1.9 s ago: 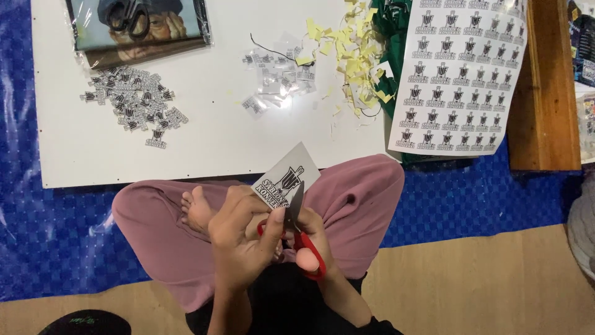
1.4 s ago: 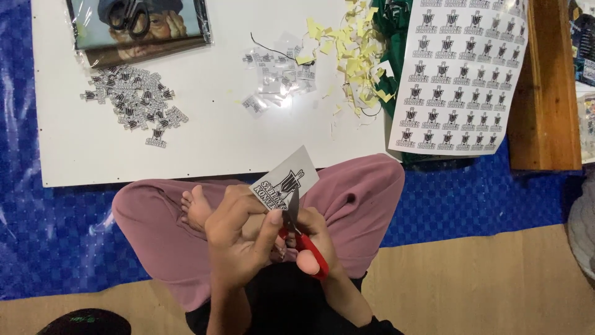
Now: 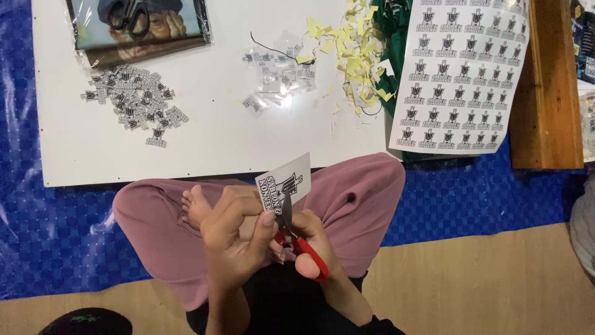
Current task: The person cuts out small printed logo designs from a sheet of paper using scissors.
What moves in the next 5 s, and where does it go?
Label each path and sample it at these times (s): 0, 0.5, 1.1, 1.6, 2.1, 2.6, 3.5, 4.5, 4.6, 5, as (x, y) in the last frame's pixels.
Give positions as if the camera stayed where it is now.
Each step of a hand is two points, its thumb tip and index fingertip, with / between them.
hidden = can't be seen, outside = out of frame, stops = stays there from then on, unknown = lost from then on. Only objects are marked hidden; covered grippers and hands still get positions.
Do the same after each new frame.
small paper piece with one printed logo: (284, 185) (283, 188) (280, 193) (280, 193) (282, 193) (273, 202) (264, 215) (261, 212) stops
left hand: (276, 214)/(272, 216) (275, 216)/(272, 220) (274, 227)/(271, 231) (277, 226)/(273, 234) (277, 225)/(276, 228) (274, 228)/(279, 213) (283, 230)/(285, 224) (278, 227)/(281, 218) (278, 226)/(282, 213) (278, 226)/(284, 219)
right hand: (276, 234)/(272, 241) (276, 233)/(273, 241) (299, 269)/(273, 246) (313, 275)/(278, 246) (312, 275)/(275, 243) (312, 274)/(279, 249) (324, 279)/(273, 248) (316, 276)/(277, 248) (316, 279)/(276, 248) (295, 274)/(279, 250)

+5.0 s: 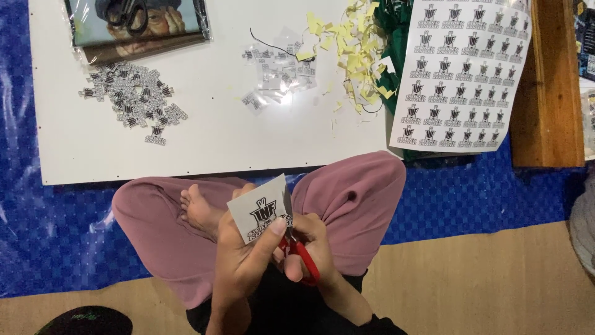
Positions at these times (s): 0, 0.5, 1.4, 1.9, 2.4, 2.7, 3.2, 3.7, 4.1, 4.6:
red-handled scissors: (291, 236) (303, 227) (298, 185) (285, 221) (291, 221) (290, 223) (298, 205) (287, 214) (292, 197) (268, 219)
small paper piece with one printed logo: (261, 211) (280, 209) (262, 163) (277, 173) (290, 176) (285, 176) (229, 172) (255, 167) (237, 166) (265, 204)
left hand: (279, 226)/(285, 219) (291, 227)/(298, 227) (249, 174)/(254, 187) (251, 180)/(261, 202) (274, 193)/(273, 201) (271, 194)/(272, 207) (217, 199)/(228, 206) (235, 186)/(249, 199) (210, 191)/(229, 202) (239, 200)/(249, 209)
right hand: (297, 275)/(280, 250) (297, 265)/(282, 228) (302, 194)/(286, 180) (264, 258)/(259, 214) (290, 262)/(272, 214) (294, 264)/(265, 205) (307, 230)/(267, 200) (270, 251)/(265, 211) (274, 235)/(276, 178) (276, 232)/(254, 215)

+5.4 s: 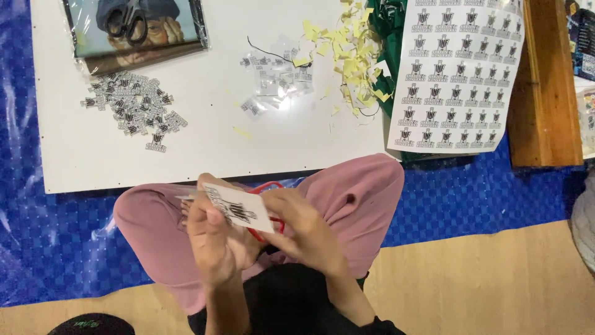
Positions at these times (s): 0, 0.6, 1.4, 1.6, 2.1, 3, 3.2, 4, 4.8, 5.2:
red-handled scissors: (242, 207) (315, 193) (285, 221) (293, 226) (297, 223) (295, 231) (289, 235) stops
small paper piece with one printed logo: (237, 207) (221, 186) (252, 182) (267, 188) (272, 187) (265, 199) (259, 204) stops
left hand: (206, 211)/(221, 213) (198, 195)/(209, 199) (235, 200)/(237, 210) (249, 200)/(249, 208) (258, 203)/(254, 214) (253, 219)/(251, 222) (263, 223)/(260, 207) (267, 218)/(268, 207) stops
right hand: (263, 234)/(259, 198) (309, 213)/(284, 178) (289, 273)/(264, 213) (295, 276)/(265, 207) (296, 272)/(270, 202) (298, 279)/(267, 219) (290, 287)/(267, 225) (297, 285)/(264, 227) (294, 276)/(266, 234) (291, 277)/(262, 228)

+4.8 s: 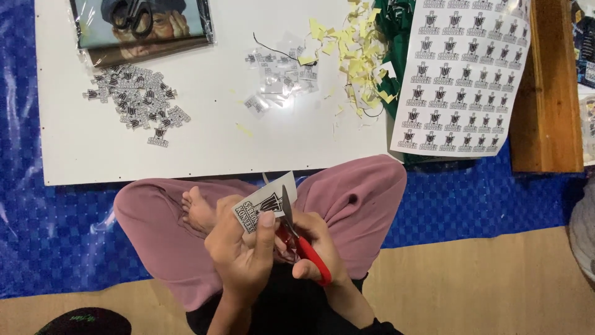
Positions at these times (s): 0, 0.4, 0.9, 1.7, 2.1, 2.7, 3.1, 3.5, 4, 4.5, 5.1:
small paper piece with one printed logo: (265, 203) (264, 204) (263, 204) (268, 206) (272, 208) (259, 218) (259, 219) (257, 220) (268, 225) (269, 230) (264, 234)
left hand: (271, 215)/(272, 208) (271, 215)/(272, 210) (269, 216)/(271, 213) (274, 219)/(274, 210) (275, 222)/(277, 213) (266, 222)/(269, 217) (267, 222)/(268, 217) (266, 222)/(267, 216) (269, 227)/(274, 218) (272, 228)/(273, 224) (270, 230)/(267, 234)
right hand: (299, 277)/(269, 234) (296, 278)/(265, 228) (295, 276)/(269, 236) (302, 277)/(265, 230) (315, 281)/(268, 232) (318, 285)/(267, 246) (318, 286)/(273, 252) (315, 286)/(274, 250) (316, 288)/(266, 241) (329, 284)/(279, 255) (327, 290)/(272, 252)

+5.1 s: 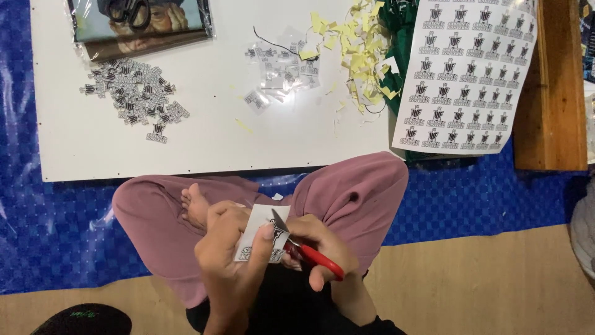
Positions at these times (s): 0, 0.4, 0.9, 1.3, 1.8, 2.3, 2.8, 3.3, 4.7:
red-handled scissors: (296, 245) (296, 246) (295, 246) (296, 245) (295, 248) (298, 252) (295, 245) (290, 233) (287, 233)
small paper piece with one printed logo: (264, 234) (260, 235) (257, 235) (258, 235) (257, 235) (279, 238) (278, 231) (276, 216) (273, 218)
left hand: (270, 229)/(266, 234) (266, 230)/(259, 241) (266, 229)/(260, 240) (267, 230)/(262, 236) (270, 230)/(264, 236) (278, 240)/(279, 246) (274, 234)/(279, 232) (272, 216)/(280, 211) (268, 217)/(278, 207)
right hand: (327, 291)/(272, 252) (335, 290)/(286, 261) (336, 290)/(282, 262) (338, 289)/(287, 262) (340, 288)/(286, 260) (344, 294)/(285, 261) (336, 275)/(278, 250) (295, 252)/(281, 244) (291, 255)/(278, 242)

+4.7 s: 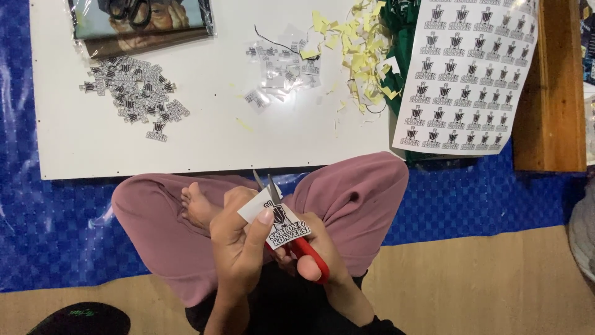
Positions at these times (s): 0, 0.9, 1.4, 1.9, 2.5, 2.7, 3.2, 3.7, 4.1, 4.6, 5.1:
red-handled scissors: (288, 233) (289, 212) (324, 187) (340, 182) (301, 214) (291, 224) stops
small paper piece with one printed logo: (274, 218) (267, 195) (287, 205) (294, 195) (262, 177) (274, 180) (281, 186) stops
left hand: (270, 217)/(280, 206) (263, 194)/(259, 199) (282, 203)/(280, 201) (285, 211)/(280, 208) (247, 184)/(238, 192) (260, 191)/(250, 196) (269, 197)/(258, 200) (268, 199)/(260, 204) (266, 200)/(258, 207) stops
right hand: (292, 254)/(279, 241) (291, 243)/(269, 218) (297, 212)/(303, 185) (312, 198)/(321, 169) (312, 263)/(279, 217) (301, 276)/(267, 217) (310, 277)/(274, 225) (309, 278)/(275, 229) (309, 278)/(274, 229) (315, 281)/(275, 231) (319, 282)/(274, 232)

